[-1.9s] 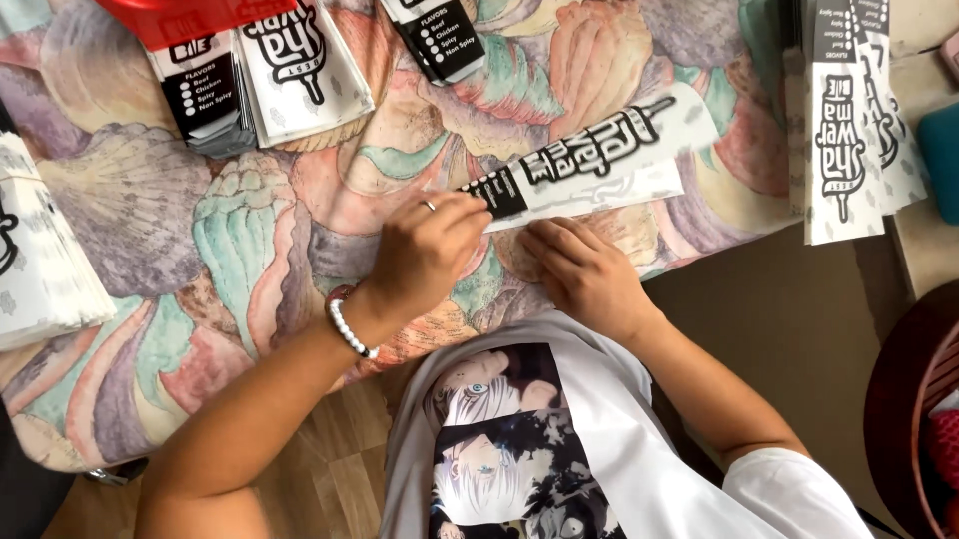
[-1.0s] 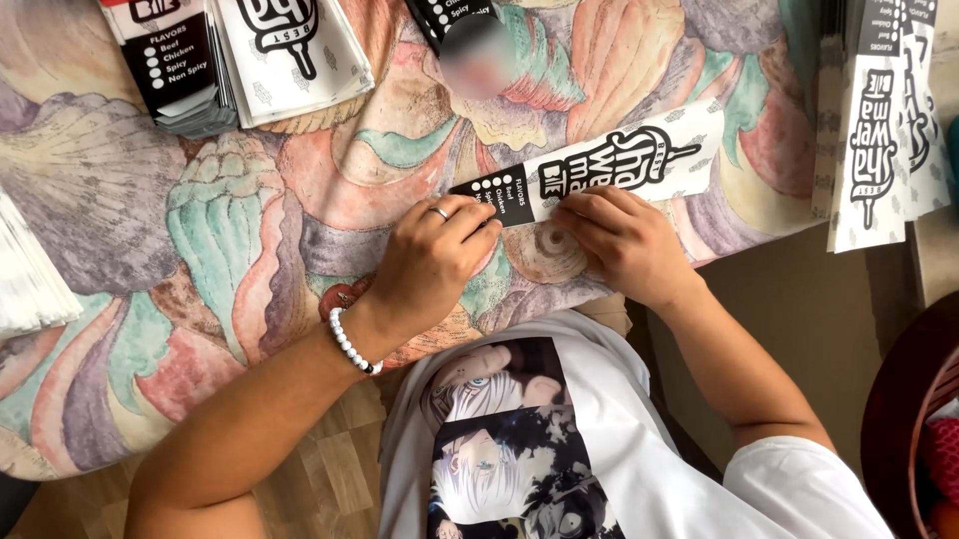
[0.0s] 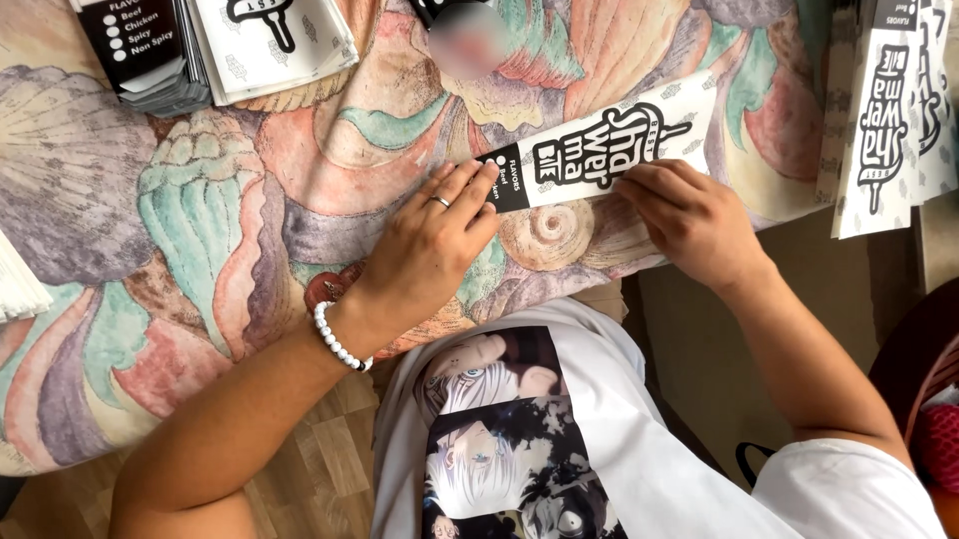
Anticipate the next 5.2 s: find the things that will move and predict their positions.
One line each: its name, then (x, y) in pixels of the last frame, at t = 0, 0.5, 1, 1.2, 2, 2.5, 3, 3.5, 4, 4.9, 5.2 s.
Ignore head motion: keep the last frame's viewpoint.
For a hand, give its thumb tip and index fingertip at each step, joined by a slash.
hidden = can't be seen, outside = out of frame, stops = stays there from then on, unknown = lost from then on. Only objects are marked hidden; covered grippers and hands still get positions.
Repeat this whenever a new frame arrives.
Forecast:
left hand: (483, 214)/(489, 209) (478, 212)/(483, 214) (478, 215)/(479, 213) (483, 204)/(485, 206) (480, 193)/(497, 195) (498, 219)/(533, 199) (476, 200)/(526, 196) (511, 206)/(534, 183) (494, 209)/(535, 170) (506, 219)/(544, 172) (506, 222)/(547, 171)
right hand: (633, 190)/(623, 189) (659, 185)/(646, 183) (643, 183)/(635, 181) (560, 184)/(546, 168) (710, 88)/(699, 67) (627, 194)/(603, 187) (683, 187)/(658, 179) (582, 140)/(558, 117) outside outside outside

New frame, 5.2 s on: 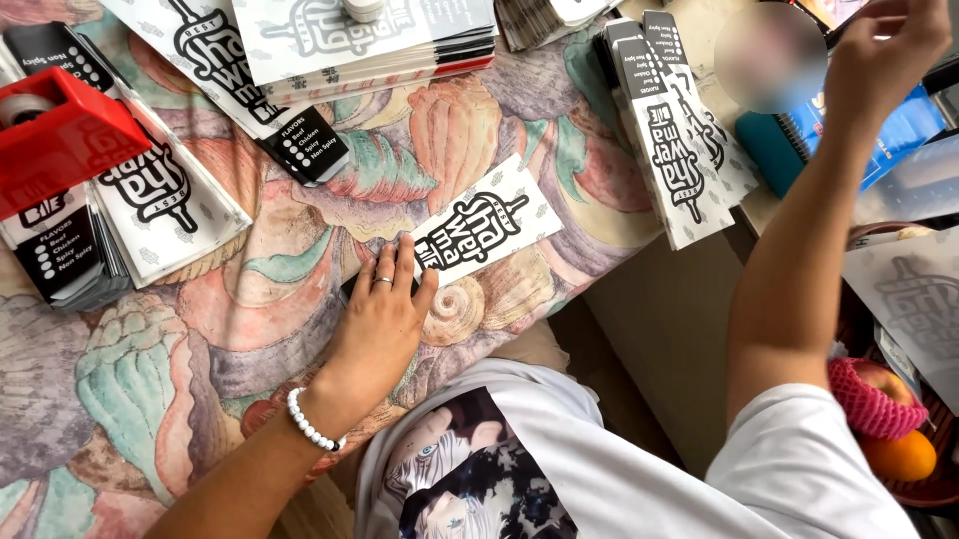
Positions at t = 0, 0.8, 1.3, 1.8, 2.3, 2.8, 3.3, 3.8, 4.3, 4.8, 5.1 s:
folded printed shawarma wrapper: (456, 241) (451, 238) (449, 234) (448, 237) (447, 234) (466, 260) (494, 254) (605, 175) (666, 129) stops
left hand: (410, 314)/(430, 264) (414, 312)/(445, 274) (402, 303)/(441, 274) (359, 325)/(400, 300) (407, 281)/(389, 254) (428, 287)/(423, 274) (407, 282)/(417, 279) (372, 255)/(384, 250) (367, 244)/(367, 220) (371, 241)/(375, 216) (375, 238)/(380, 213)
right hand: (873, 26)/outside (518, 184)/(495, 170) (503, 271)/(484, 261) (528, 264)/(512, 258) (515, 260)/(498, 253) (438, 295)/(433, 244) (567, 235)/(572, 230) (735, 172)/(730, 168) (785, 131)/(777, 159) (834, 35)/(831, 7) (827, 36)/outside

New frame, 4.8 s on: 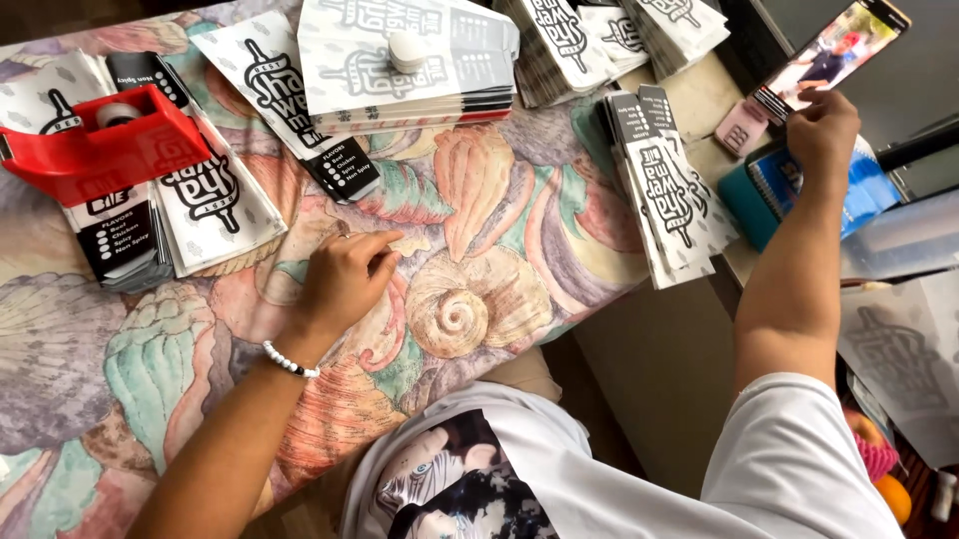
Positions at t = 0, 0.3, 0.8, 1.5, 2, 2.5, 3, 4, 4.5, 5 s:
unfolded shawarma wrapper sheet: (405, 48) (405, 48) (405, 48) (405, 48) (401, 30) (403, 31) (405, 31) (407, 37) (406, 40) (398, 28)
white-capped glue stick: (406, 52) (406, 52) (406, 52) (406, 52) (406, 52) (406, 52) (406, 52) (406, 52) (406, 52) (427, 28)
left hand: (396, 256)/(402, 235) (400, 254)/(407, 233) (399, 155)/(388, 129) (358, 121)/(354, 94) (345, 80)/(331, 51) (336, 67)/(298, 40) (341, 72)/(293, 33) (332, 72)/(317, 62) (329, 69)/(308, 41) (330, 59)/(306, 59)
right hand: (804, 119)/(801, 97) (799, 120)/(802, 90) (802, 42)/(806, 43) (391, 106)/(385, 75) (377, 81)/(377, 84) (373, 78)/(387, 82) (379, 67)/(388, 74) (377, 82)/(385, 77) (380, 78)/(388, 79) (411, 43)/(426, 3)

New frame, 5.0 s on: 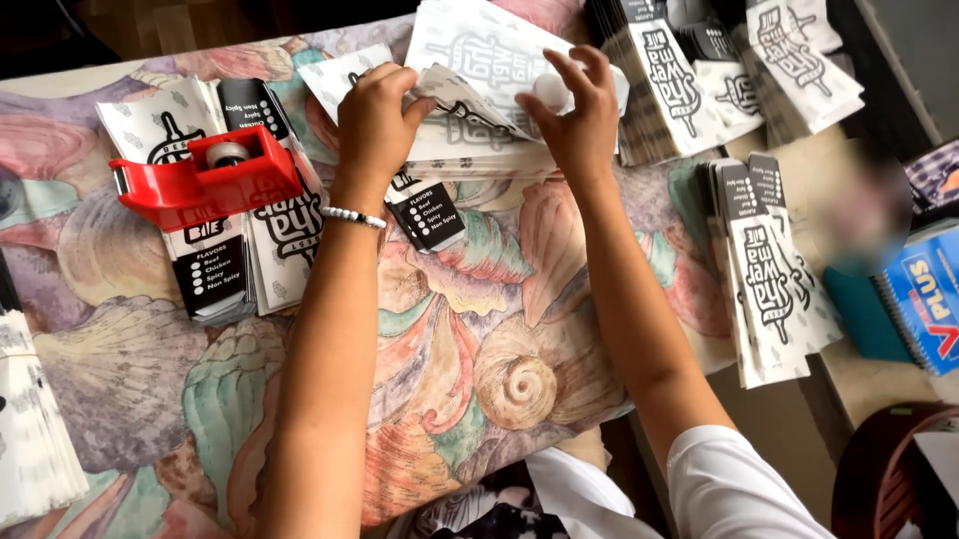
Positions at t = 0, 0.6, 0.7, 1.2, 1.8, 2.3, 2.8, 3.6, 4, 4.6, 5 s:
unfolded shawarma wrapper sheet: (506, 72) (544, 32) (549, 9) (617, 207) (559, 340) (558, 339) (554, 337) (553, 365) (547, 342) (513, 325) (514, 313)
white-capped glue stick: (551, 93) (512, 97) (510, 94) (520, 95) stops
left hand: (434, 101)/(412, 100) outside/(453, 1) outside (476, 187)/(523, 176) (477, 376)/(496, 355) (464, 358)/(493, 352) (471, 357)/(489, 351) (399, 456)/(426, 287) (459, 342)/(460, 324) (440, 318)/(446, 308) (445, 321)/(452, 293)
right hand: (522, 95)/(546, 57) (479, 117)/(509, 96) (482, 115)/(507, 95) (526, 120)/(539, 115) (931, 208)/(938, 190) (920, 208)/(930, 182) (874, 218)/(876, 208) (581, 310)/(587, 302) (597, 341)/(599, 317) (914, 214)/(900, 195) (925, 214)/outside

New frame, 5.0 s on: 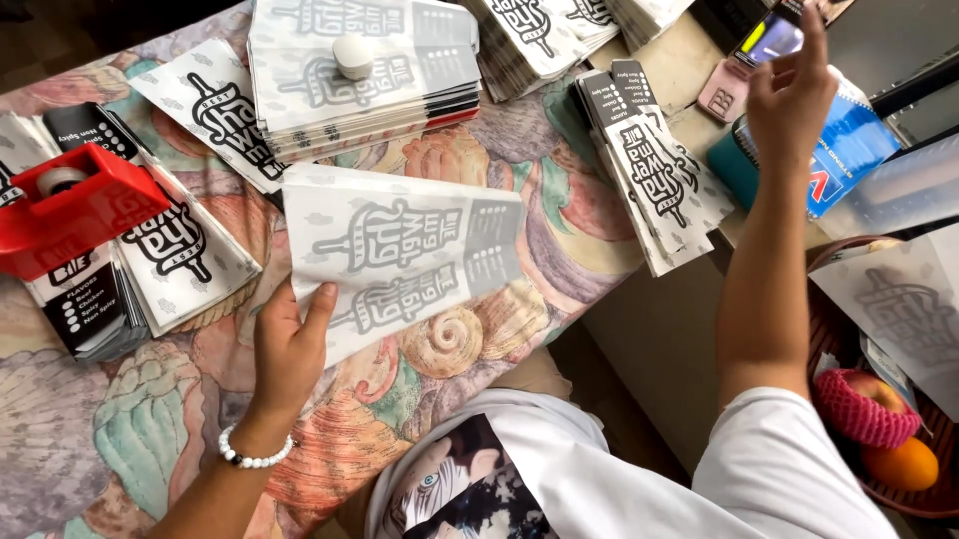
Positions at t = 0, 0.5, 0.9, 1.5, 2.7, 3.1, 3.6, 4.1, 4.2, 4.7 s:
unfolded shawarma wrapper sheet: (402, 262) (391, 276) (391, 264) (413, 267) (418, 259) (422, 256) (424, 260) (411, 258) stops
left hand: (333, 287)/(336, 259) (305, 299)/(310, 275) (293, 285)/(289, 261) (336, 288)/(343, 268) (341, 292)/(344, 271) (355, 296)/(349, 271) (354, 296)/(358, 285) (338, 289)/(342, 284) (332, 285)/(336, 278) (334, 289)/(336, 279)
right hand: (768, 72)/(803, 13) (496, 242)/(509, 175) (483, 261)/(489, 238) (498, 247)/(513, 200) (703, 90)/(706, 66) (790, 73)/(779, 54) (807, 60)/(840, 2) (527, 245)/(562, 135) (498, 251)/(520, 162) (486, 238)/(494, 217)

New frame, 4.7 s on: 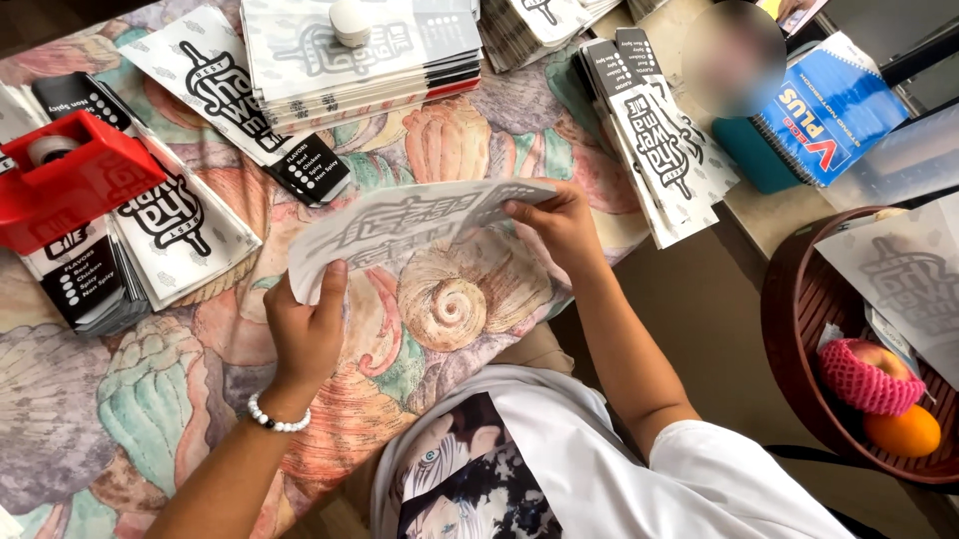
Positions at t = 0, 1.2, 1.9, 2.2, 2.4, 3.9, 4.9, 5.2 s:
unfolded shawarma wrapper sheet: (417, 228) (397, 228) (402, 251) (445, 321) stops
left hand: (342, 262)/(344, 252) (348, 259)/(352, 249) (358, 286)/(378, 292) (330, 348)/(315, 295) (355, 269)/(355, 255) (331, 264)/(334, 267) (333, 262)/(347, 276) (322, 262)/(338, 274)
right hand: (494, 211)/(501, 190) (442, 189)/(446, 155) (441, 179)/(442, 181) (437, 243)/(439, 242) (418, 245)/(427, 245) (437, 242)/(425, 241) (435, 253)/(391, 254) (433, 256)/(378, 259)

